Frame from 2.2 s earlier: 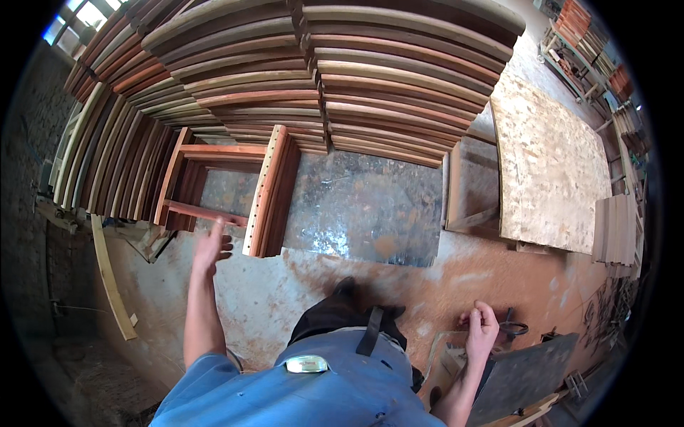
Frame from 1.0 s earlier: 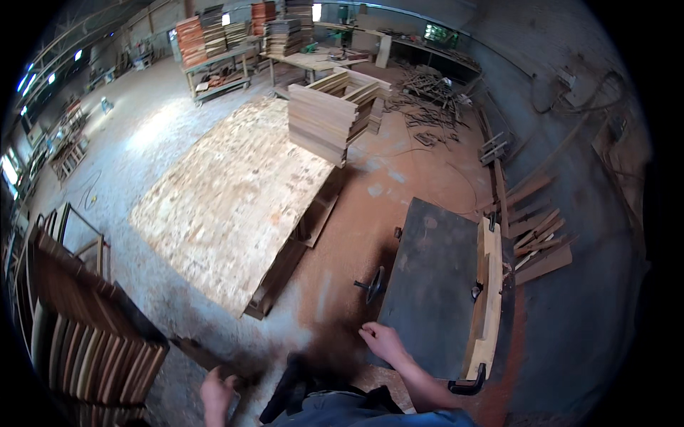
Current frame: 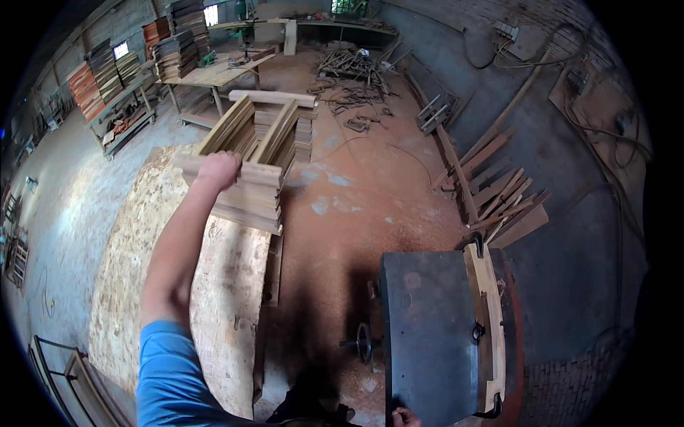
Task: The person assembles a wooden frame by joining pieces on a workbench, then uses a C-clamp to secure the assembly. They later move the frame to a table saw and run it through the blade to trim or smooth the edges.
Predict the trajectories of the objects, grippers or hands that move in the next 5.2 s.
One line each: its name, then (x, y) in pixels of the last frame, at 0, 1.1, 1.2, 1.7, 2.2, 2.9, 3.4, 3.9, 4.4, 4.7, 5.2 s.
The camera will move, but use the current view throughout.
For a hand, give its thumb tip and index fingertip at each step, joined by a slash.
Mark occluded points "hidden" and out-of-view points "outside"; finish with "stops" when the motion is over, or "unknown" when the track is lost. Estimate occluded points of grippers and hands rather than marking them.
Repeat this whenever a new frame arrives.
light wooden frame with drilled rail: (252, 130) (434, 410) (434, 417) (444, 412) (444, 411) (441, 397) (441, 384) (446, 370) (447, 350) (446, 338) (444, 322)
left hand: (236, 180)/(234, 168) (337, 393)/(315, 378) (336, 415)/(322, 407) (352, 412)/(348, 415) (362, 415)/(356, 420) (354, 406)/(350, 411) (350, 393)/(349, 401) (358, 379)/(356, 387) (361, 358)/(360, 368) (361, 345)/(361, 355) (360, 328)/(362, 338)
right hand: (394, 411)/(393, 410) (442, 418)/(435, 420) (451, 420)/(443, 421) (454, 424)/(460, 414) (451, 408)/(454, 409) (448, 393)/(454, 401) (449, 383)/(453, 391) (448, 367)/(453, 376) (447, 348)/(452, 358) (446, 337)/(451, 346) (446, 321)/(448, 329)

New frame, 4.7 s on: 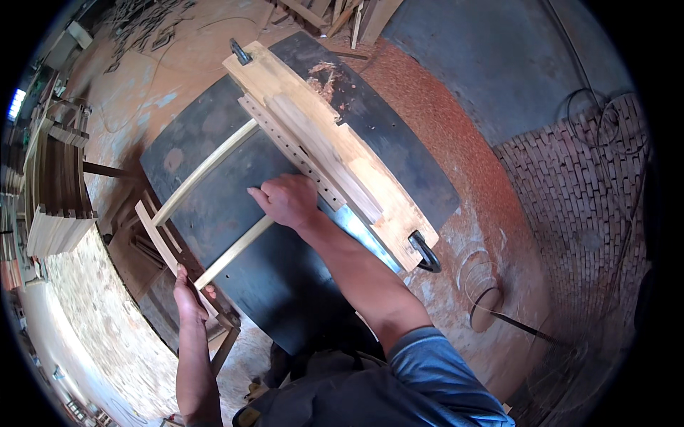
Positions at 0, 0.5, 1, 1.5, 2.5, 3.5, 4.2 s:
light wooden frame with drilled rail: (222, 206) (211, 189) (200, 176) (186, 166) (293, 293) (277, 266) (256, 241)
left hand: (179, 264)/(194, 271) (168, 247)/(182, 253) (158, 229)/(172, 237) (128, 223)/(147, 225) (253, 336)/(256, 339) (222, 318)/(241, 323) (204, 293)/(225, 298)
right hand: (255, 193)/(274, 199) (240, 173)/(257, 179) (226, 155)/(244, 161) (201, 203)/(203, 186) (329, 319)/(337, 314) (306, 269)/(327, 276) (283, 238)/(304, 244)

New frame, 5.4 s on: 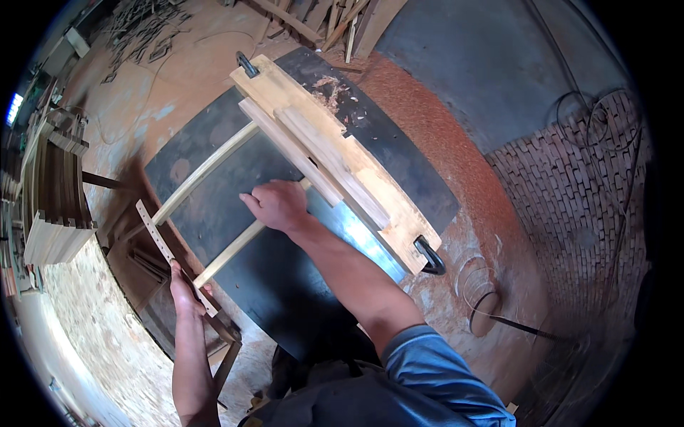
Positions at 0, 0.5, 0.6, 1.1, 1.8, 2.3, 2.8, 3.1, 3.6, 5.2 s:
light wooden frame with drilled rail: (224, 203) (209, 180) (206, 177) (192, 184) (227, 359) outside outside outside outside outside
left hand: (173, 260)/(189, 266) (157, 238)/(175, 244) (155, 234)/(172, 239) (159, 234)/(168, 245) (275, 386)/(282, 381) (313, 404)/(322, 397) outside outside outside outside
right hand: (247, 198)/(265, 204) (228, 176)/(244, 180) (224, 171)/(241, 177) (214, 189)/(230, 194) (243, 388)/(243, 370) outside outside outside outside outside

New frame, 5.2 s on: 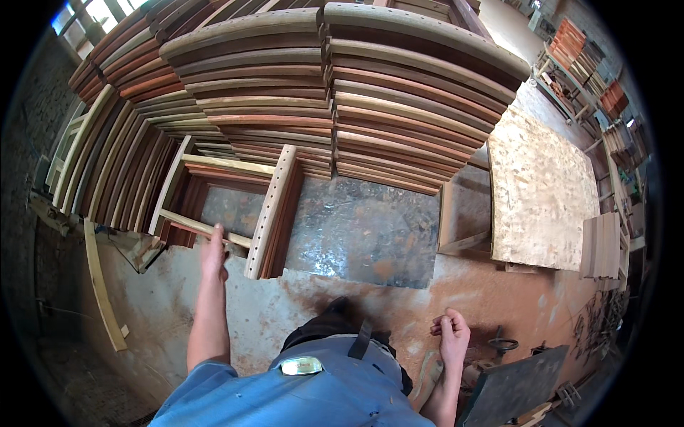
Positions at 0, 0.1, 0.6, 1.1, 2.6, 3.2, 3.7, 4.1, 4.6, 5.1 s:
light wooden frame with drilled rail: (217, 200) (215, 201) (203, 195) hidden hidden hidden hidden hidden hidden hidden
light wooden frame with drilled rail: (622, 243) (622, 243) (622, 243) (622, 243) (578, 263) (489, 335) (474, 360) (470, 364) (479, 357) (484, 352)
left hand: (219, 224)/(220, 231) (224, 227)/(224, 231) (224, 236)/(221, 219) (465, 244)/(477, 231) (579, 322)/(584, 315) (544, 314)/(557, 294) (509, 339)/(496, 336) (505, 343)/(489, 344) (512, 339)/(498, 343) (520, 335)/(505, 339)
right hand: (444, 317)/(443, 310) (436, 317)/(436, 310) (457, 319)/(457, 314) (504, 348)/(502, 345) (567, 293)/(570, 296) (483, 413)/(479, 408) (482, 417)/(479, 419) (485, 411)/(475, 416) (493, 407)/(483, 413) (501, 405)/(493, 412)

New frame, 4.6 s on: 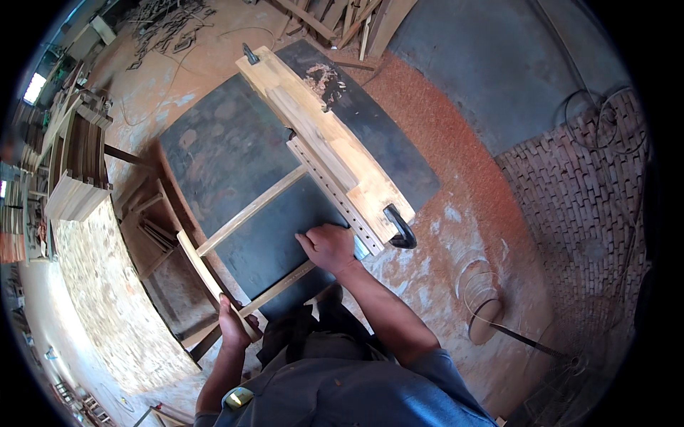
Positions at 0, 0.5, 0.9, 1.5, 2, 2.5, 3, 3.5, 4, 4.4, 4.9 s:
light wooden frame with drilled rail: (269, 244) (260, 237) (252, 227) (232, 203) (220, 184) (214, 172) (215, 154) (210, 211) (279, 249) (283, 247) (270, 238)
left hand: (220, 295)/(238, 306) (208, 283)/(227, 292) (199, 270)/(219, 280) (182, 240)/(200, 250) (168, 216)/(185, 226) (163, 204)/(178, 211) (146, 187)/(161, 194) (178, 271)/(190, 266) (225, 296)/(235, 300) (224, 296)/(239, 299) (212, 284)/(227, 290)
right hand: (300, 236)/(318, 245) (288, 222)/(306, 231) (277, 209)/(294, 217) (255, 177)/(270, 185) (238, 153)/(252, 160) (228, 139)/(242, 145) (209, 160)/(220, 150) (204, 257)/(210, 259) (302, 281)/(313, 279) (303, 260)/(320, 265) (291, 244)/(308, 251)

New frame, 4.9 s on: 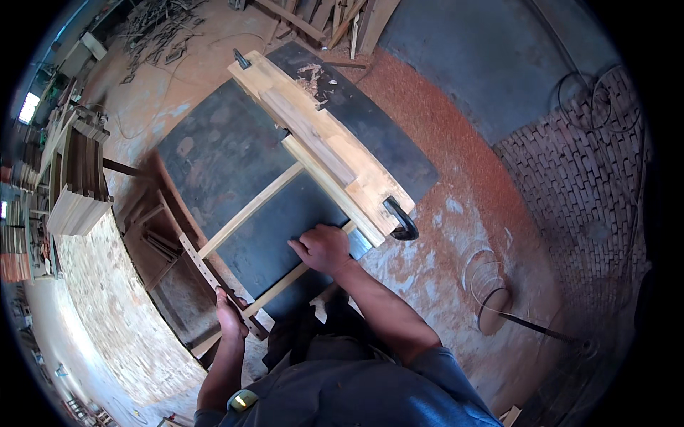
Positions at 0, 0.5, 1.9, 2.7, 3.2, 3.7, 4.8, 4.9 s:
light wooden frame with drilled rail: (273, 240) (260, 224) (221, 169) (204, 146) (187, 223) (177, 367) outside outside
left hand: (217, 289)/(233, 294) (202, 272)/(219, 279) (168, 217)/(180, 223) (160, 188)/(172, 199) (183, 281)/(184, 288) (253, 406)/(230, 419) outside outside
right hand: (293, 243)/(311, 249) (277, 226)/(295, 231) (230, 166)/(245, 171) (218, 141)/(232, 145) (227, 228)/(224, 241) (210, 337)/(209, 331) (264, 410)/(255, 405) (263, 405)/(255, 400)

